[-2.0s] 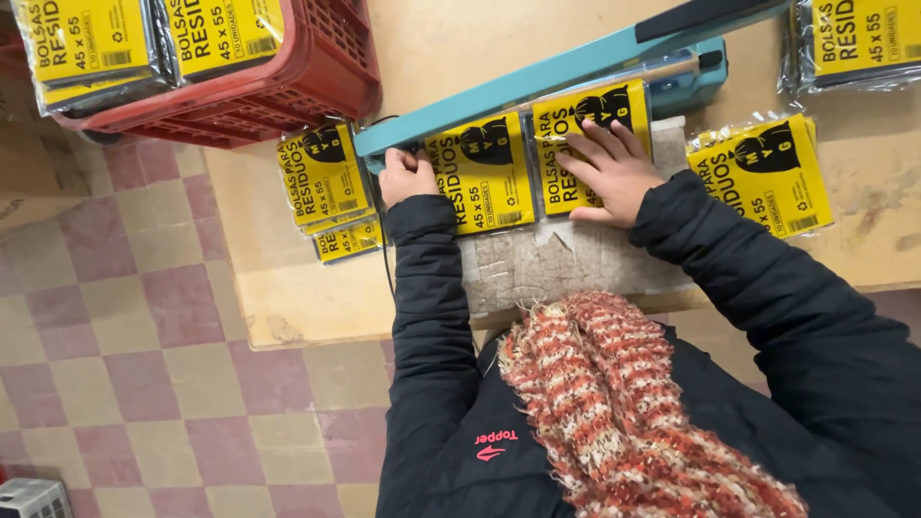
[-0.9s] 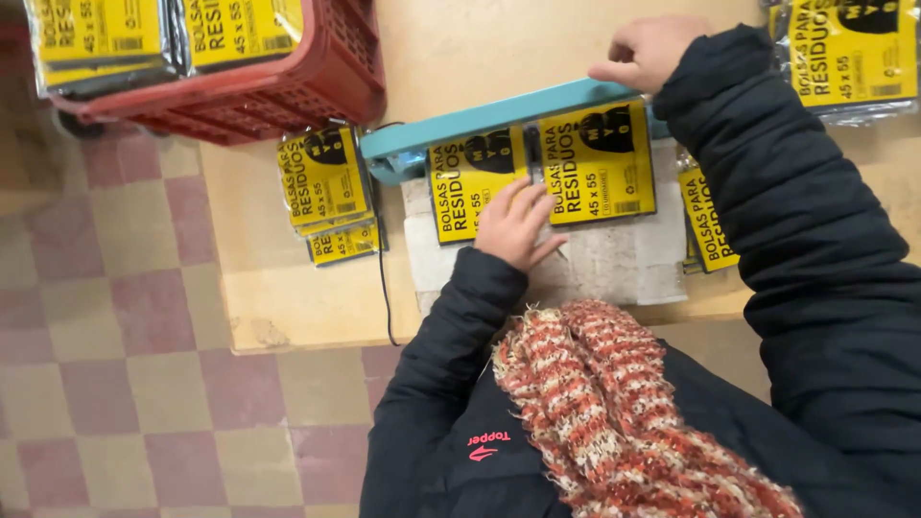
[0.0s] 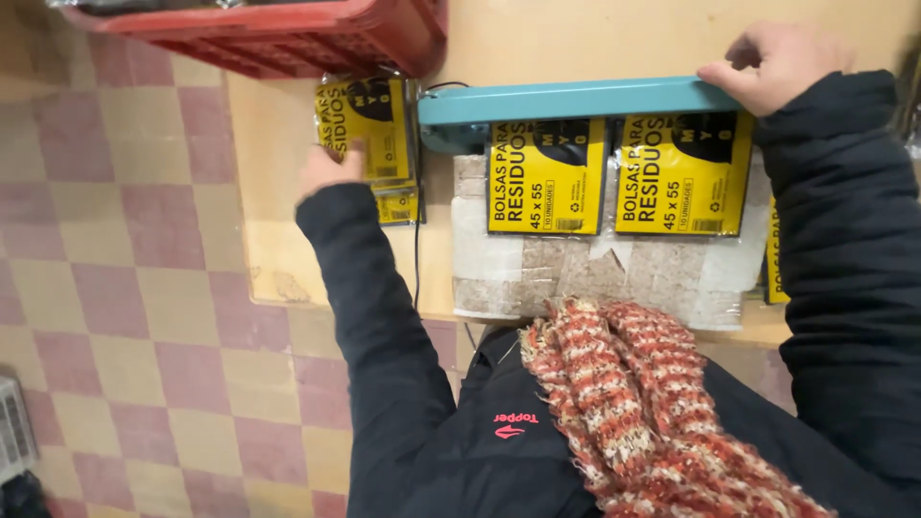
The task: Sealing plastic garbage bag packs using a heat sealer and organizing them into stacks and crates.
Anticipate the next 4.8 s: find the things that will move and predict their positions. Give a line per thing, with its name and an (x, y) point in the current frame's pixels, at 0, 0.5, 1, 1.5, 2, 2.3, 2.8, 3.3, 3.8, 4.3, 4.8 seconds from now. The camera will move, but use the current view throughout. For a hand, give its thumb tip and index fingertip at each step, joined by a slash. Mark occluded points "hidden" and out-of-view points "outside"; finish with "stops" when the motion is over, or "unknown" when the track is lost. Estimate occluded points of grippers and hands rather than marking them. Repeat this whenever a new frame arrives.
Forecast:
teal heat sealer with lever arm: (604, 104) (602, 103) (602, 95) (624, 127) stops
yellow garbage bag pack: (545, 176) (545, 178) (542, 165) (544, 151) (544, 151) (587, 180) (766, 227) hidden hidden hidden hidden
yellow garbage bag pack: (681, 173) (681, 173) (681, 173) (681, 173) (706, 142) (690, 190) (836, 234) (788, 243) (821, 232) stops
yellow garbage bag pack: (364, 129) (364, 129) (364, 129) (364, 129) (364, 129) (364, 129) (364, 129) (357, 137) (354, 129) (530, 241) (607, 299)
yellow garbage bag pack: hidden hidden hidden hidden hidden hidden hidden hidden hidden (529, 209) (564, 207)
left hand: (359, 143)/(336, 162) (515, 165)/(480, 159) (522, 157)/(484, 145) (506, 144)/(485, 147) (499, 139)/(482, 128) (559, 152)/(553, 144) (466, 208)/(468, 204) (348, 168)/(334, 192) (326, 153)/(313, 152) (463, 257)/(448, 231) (526, 246)/(532, 240)
right hand: (710, 72)/(739, 65) (696, 70)/(731, 62) (705, 45)/(730, 40) (837, 79)/(805, 114) (747, 128)/(769, 78) (730, 184)/(730, 160) (878, 214)/(895, 185) (815, 197)/(821, 189) (516, 238)/(510, 221) (563, 238)/(565, 209) (646, 297)/(649, 262)

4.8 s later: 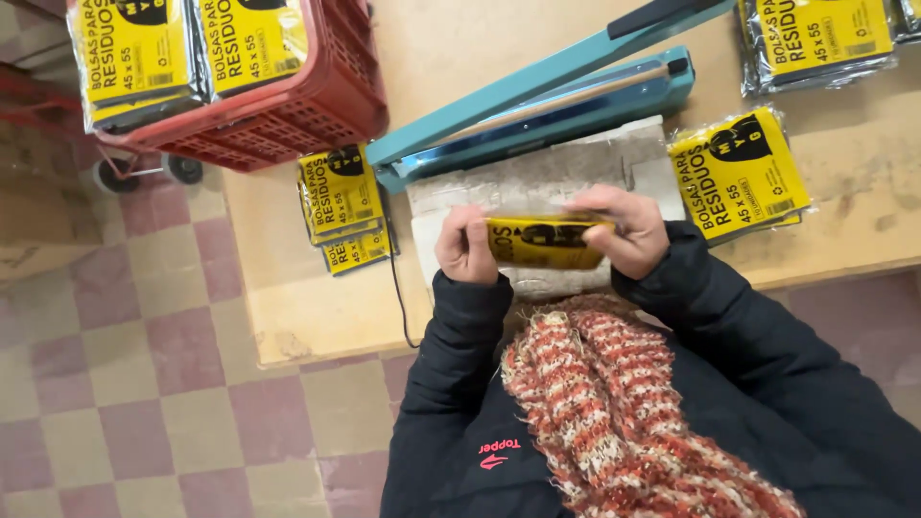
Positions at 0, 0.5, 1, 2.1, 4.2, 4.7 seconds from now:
teal heat sealer with lever arm: (535, 101) (535, 101) (535, 101) (535, 101) (516, 108) (511, 112)
yellow garbage bag pack: (547, 242) (563, 217) (561, 245) (504, 200) (486, 181) (486, 181)
yellow garbage bag pack: (512, 195) (542, 194) (568, 192) (609, 182) (597, 149) (593, 139)
left hand: (478, 221)/(482, 216) (474, 201)/(482, 196) (502, 210)/(496, 209) (448, 175)/(437, 179) (583, 219)/(599, 180) (554, 197)/(534, 199)
right hand: (581, 234)/(575, 204) (616, 165)/(605, 173) (615, 179)/(605, 174) (646, 130)/(648, 115) (572, 45)/(599, 28) (570, 79)/(593, 57)

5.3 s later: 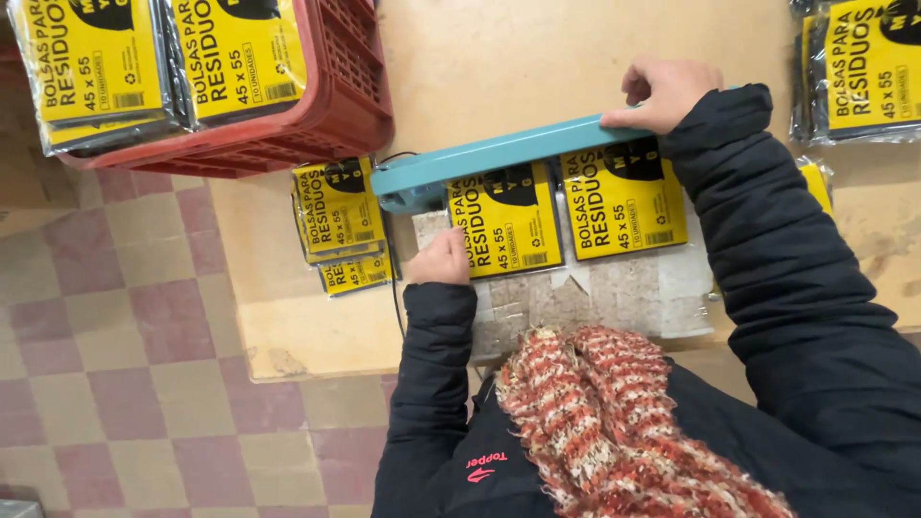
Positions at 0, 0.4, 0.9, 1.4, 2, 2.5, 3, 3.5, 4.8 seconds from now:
teal heat sealer with lever arm: (535, 148) (532, 151) (540, 152) (552, 158) stops
yellow garbage bag pack: (505, 220) (510, 221) (510, 215) (509, 218) (507, 225) (702, 228) hidden hidden hidden
yellow garbage bag pack: (623, 200) (623, 200) (623, 200) (623, 200) (652, 234) (739, 225) (750, 228) hidden hidden
stack of yellow garbage bag packs: (812, 191) (812, 191) (812, 191) (812, 191) (812, 191) (812, 191) (780, 242) (714, 242) outside
left hand: (459, 228)/(456, 241) (485, 228)/(449, 209) (487, 224)/(456, 203) (484, 228)/(450, 202) (472, 240)/(463, 221) (710, 217)/(684, 176) (721, 223)/(702, 212) (685, 288)/(677, 284) outside
right hand: (604, 121)/(631, 92) (609, 119)/(635, 89) (619, 109)/(639, 87) (677, 166)/(688, 163) (676, 214)/(686, 175) (765, 207)/(773, 179) (776, 232)/(811, 186) (706, 244)/(691, 218) outside

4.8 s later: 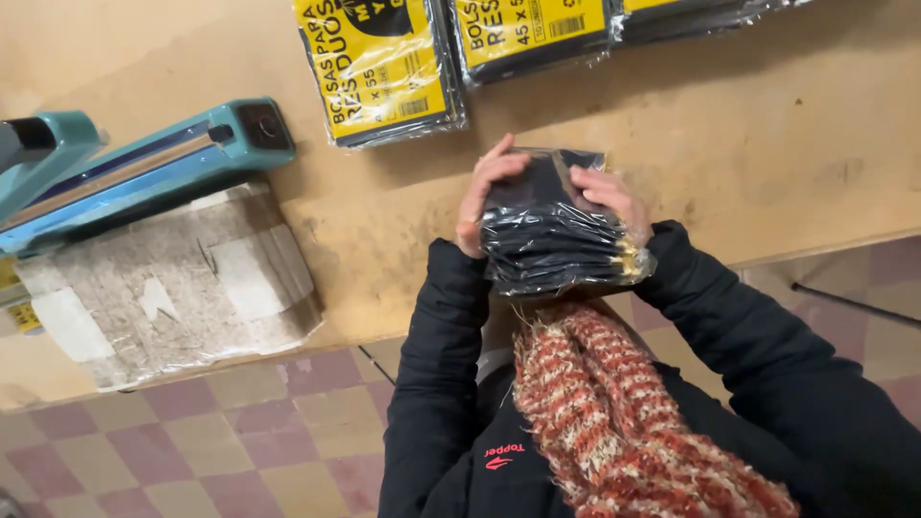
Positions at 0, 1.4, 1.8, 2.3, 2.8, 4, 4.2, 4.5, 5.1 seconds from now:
stack of yellow garbage bag packs: (555, 223) (693, 286) (699, 292) (704, 295) (707, 292) (662, 276) (650, 276) (589, 235) (761, 209)
left hand: (461, 227)/(520, 161) (629, 306)/(637, 227) (636, 305)/(657, 247) (666, 326)/(677, 267) (650, 309)/(679, 274) (646, 288)/(606, 186) (619, 296)/(589, 192) (566, 250)/(562, 214) (701, 212)/(701, 193)
right hand: (573, 220)/(592, 190) (706, 254)/(672, 228) (714, 286)/(678, 259) (723, 300)/(684, 274) (721, 303)/(678, 279) (673, 217)/(631, 185) (667, 245)/(648, 199) (610, 228)/(602, 186) (777, 193)/(764, 124)

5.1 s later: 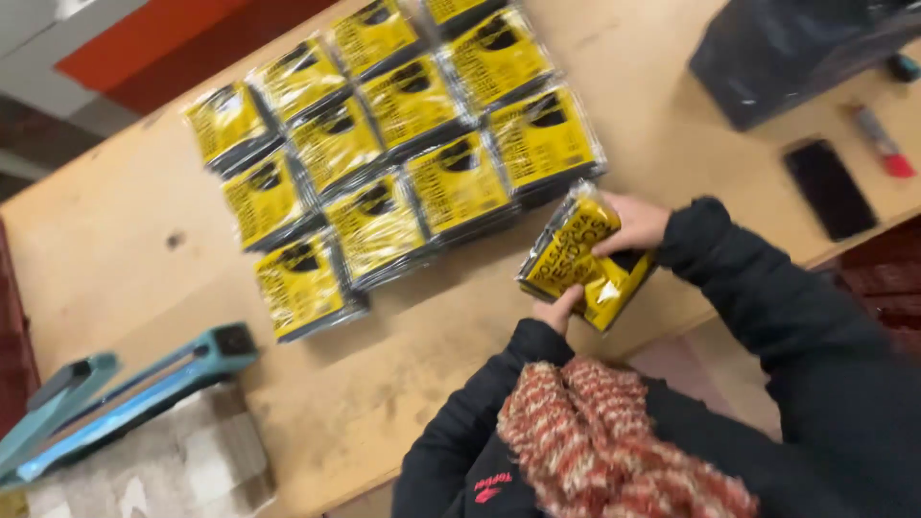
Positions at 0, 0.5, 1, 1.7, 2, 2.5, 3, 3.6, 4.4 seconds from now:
stack of yellow garbage bag packs: (587, 259) (695, 205) (712, 201) outside outside outside hidden hidden hidden
left hand: (579, 281)/(578, 268) (670, 240)/(636, 220) (684, 215)/(679, 195) outside outside (547, 67)/(522, 49) (542, 176)/(562, 216) (595, 214)/(602, 253) (668, 364)/(674, 353)
right hand: (596, 247)/(573, 207) (688, 199)/(649, 187) (719, 176)/(674, 163) outside outside outside (686, 114)/(692, 96) (806, 146)/(883, 101) (639, 356)/(607, 345)

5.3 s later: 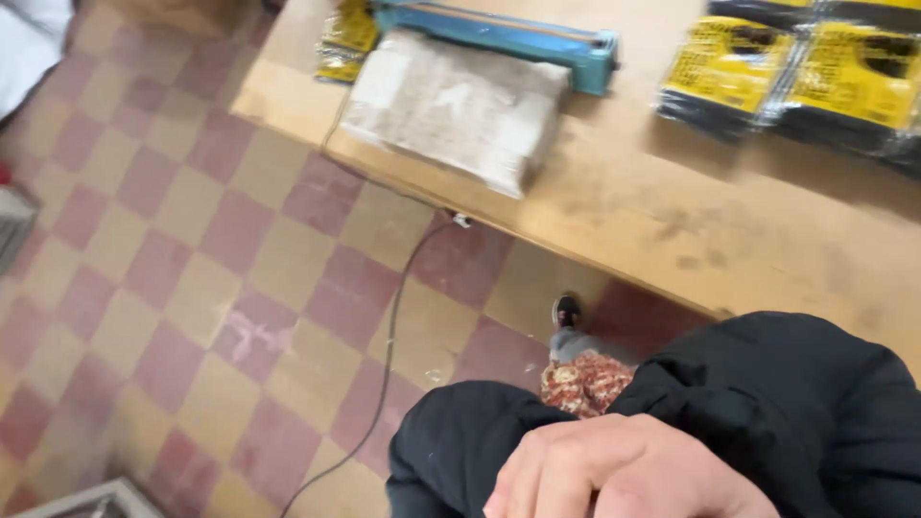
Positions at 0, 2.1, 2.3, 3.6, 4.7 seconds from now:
right hand: (518, 284)/(492, 271) (609, 278)/(599, 287) (543, 226)/(540, 247) (489, 113)/(481, 127) (491, 177)/(487, 183)

